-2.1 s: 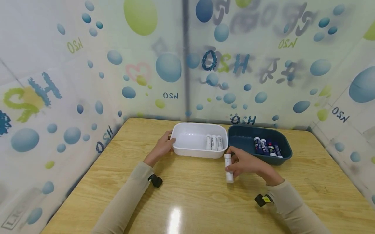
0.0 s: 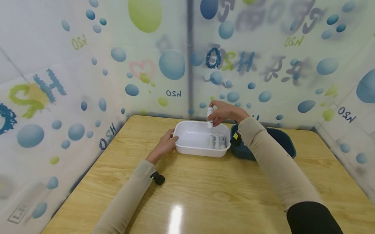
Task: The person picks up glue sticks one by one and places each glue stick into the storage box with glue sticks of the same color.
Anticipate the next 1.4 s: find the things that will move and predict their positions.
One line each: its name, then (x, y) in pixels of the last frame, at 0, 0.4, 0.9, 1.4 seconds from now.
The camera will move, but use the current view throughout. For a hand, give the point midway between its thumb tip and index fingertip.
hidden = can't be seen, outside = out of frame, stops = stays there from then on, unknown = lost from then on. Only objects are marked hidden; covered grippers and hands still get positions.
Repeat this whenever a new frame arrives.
white glue stick: (210, 118) (206, 121) (205, 131) (204, 137)
right hand: (206, 116) (202, 119) (201, 127) (199, 132)

